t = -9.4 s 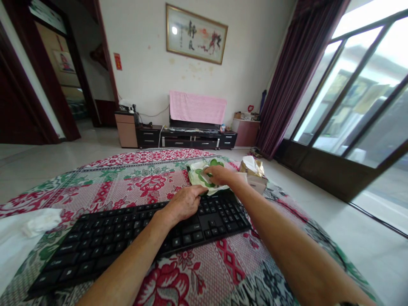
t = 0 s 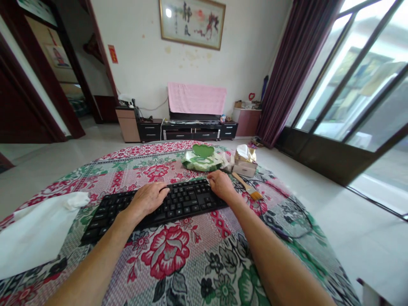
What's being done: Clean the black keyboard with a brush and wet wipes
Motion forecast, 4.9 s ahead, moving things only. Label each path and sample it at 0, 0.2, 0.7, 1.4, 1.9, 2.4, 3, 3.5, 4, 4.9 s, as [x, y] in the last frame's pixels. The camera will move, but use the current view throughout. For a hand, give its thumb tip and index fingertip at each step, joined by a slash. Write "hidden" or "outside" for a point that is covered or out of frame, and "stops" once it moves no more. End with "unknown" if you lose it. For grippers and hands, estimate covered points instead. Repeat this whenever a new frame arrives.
white wet wipe: [208, 180] [218, 178] [217, 179] [204, 182] [197, 184] [220, 178] [199, 189] [216, 185] [201, 192] [211, 189]
left hand: [167, 188]/[168, 190] [172, 192]/[170, 187] [186, 217]/[180, 183] stops
right hand: [211, 179]/[207, 179] [219, 177]/[215, 176] [221, 178]/[216, 178] [211, 183]/[205, 184] [204, 186]/[197, 188] [223, 180]/[218, 180] [208, 188]/[201, 189] [224, 186]/[217, 186] [212, 189]/[203, 190] [220, 189]/[211, 190]

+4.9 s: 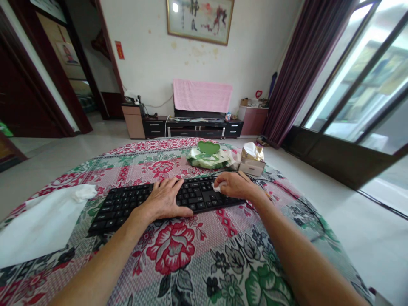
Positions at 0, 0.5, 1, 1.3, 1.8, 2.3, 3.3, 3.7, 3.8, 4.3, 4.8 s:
white wet wipe: [217, 187] [223, 186] [217, 186] [225, 186] [214, 193] [212, 195] [223, 189] [228, 189] [221, 190] [228, 185] [224, 193]
left hand: [192, 213]/[184, 180] [194, 218]/[185, 179] [194, 219]/[186, 180] [193, 218]/[186, 181] [193, 218]/[186, 181] [192, 216]/[185, 181] [192, 216]/[185, 181] [191, 214]/[185, 180] [190, 210]/[184, 179] [188, 209]/[186, 178] [203, 205]/[210, 194]
right hand: [226, 187]/[217, 188] [230, 188]/[222, 188] [222, 186]/[215, 183] [231, 186]/[226, 185] [223, 191]/[214, 192] [220, 194]/[214, 196] [231, 188]/[226, 190] [235, 187]/[230, 189] [231, 189]/[224, 190] [235, 186]/[228, 186] [233, 192]/[227, 193]

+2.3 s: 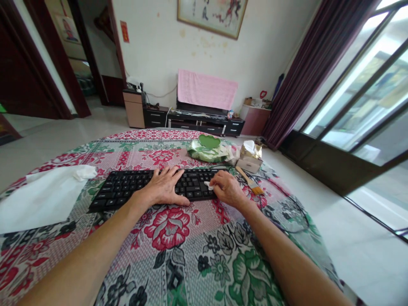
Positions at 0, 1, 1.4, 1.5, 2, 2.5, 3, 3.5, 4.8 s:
white wet wipe: [209, 185] [220, 181] [225, 182] [219, 182] [226, 178] [221, 185] [235, 181] [208, 175] [206, 174]
left hand: [189, 203]/[185, 171] [189, 203]/[185, 170] [188, 201]/[184, 170] [188, 198]/[184, 169] [186, 196]/[186, 168] [200, 193]/[207, 185] [207, 193]/[211, 188] [214, 186]/[213, 172] [204, 170]/[206, 174]
right hand: [217, 185]/[211, 187] [228, 181]/[223, 183] [232, 180]/[227, 182] [228, 182]/[221, 182] [232, 180]/[225, 179] [230, 184]/[224, 185] [239, 181]/[235, 183] [212, 174]/[211, 172] [218, 172]/[214, 170]

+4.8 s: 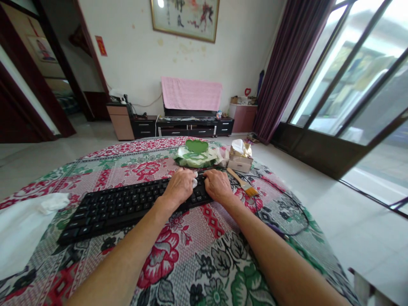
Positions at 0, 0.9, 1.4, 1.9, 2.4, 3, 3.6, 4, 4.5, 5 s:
white wet wipe: [194, 182] [196, 184] [192, 183] [195, 187] [197, 188] [203, 192] [205, 195] [205, 197] [196, 199] [192, 198]
left hand: [192, 178]/[195, 182] [191, 183]/[198, 185] [187, 184]/[194, 189] [188, 187]/[196, 191] [190, 188]/[195, 192] [199, 193]/[203, 198] [201, 194]/[207, 199] [199, 197]/[205, 202] [190, 196]/[198, 202] [185, 199]/[192, 200]

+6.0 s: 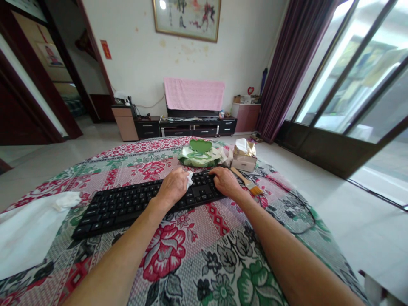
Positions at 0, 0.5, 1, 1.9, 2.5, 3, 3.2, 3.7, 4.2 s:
white wet wipe: [189, 178] [198, 176] [194, 176] [182, 180] [180, 174] [179, 176] [182, 178] [183, 182] [181, 182]
left hand: [188, 178]/[192, 180] [195, 176]/[198, 177] [188, 175]/[194, 175] [175, 178]/[182, 179] [176, 176]/[179, 177] [174, 175]/[179, 177] [177, 177]/[182, 181] [179, 182]/[185, 185] [175, 181]/[182, 183]
right hand: [216, 178]/[208, 174] [214, 177]/[209, 175] [212, 176]/[207, 174] [202, 181]/[199, 179] stops

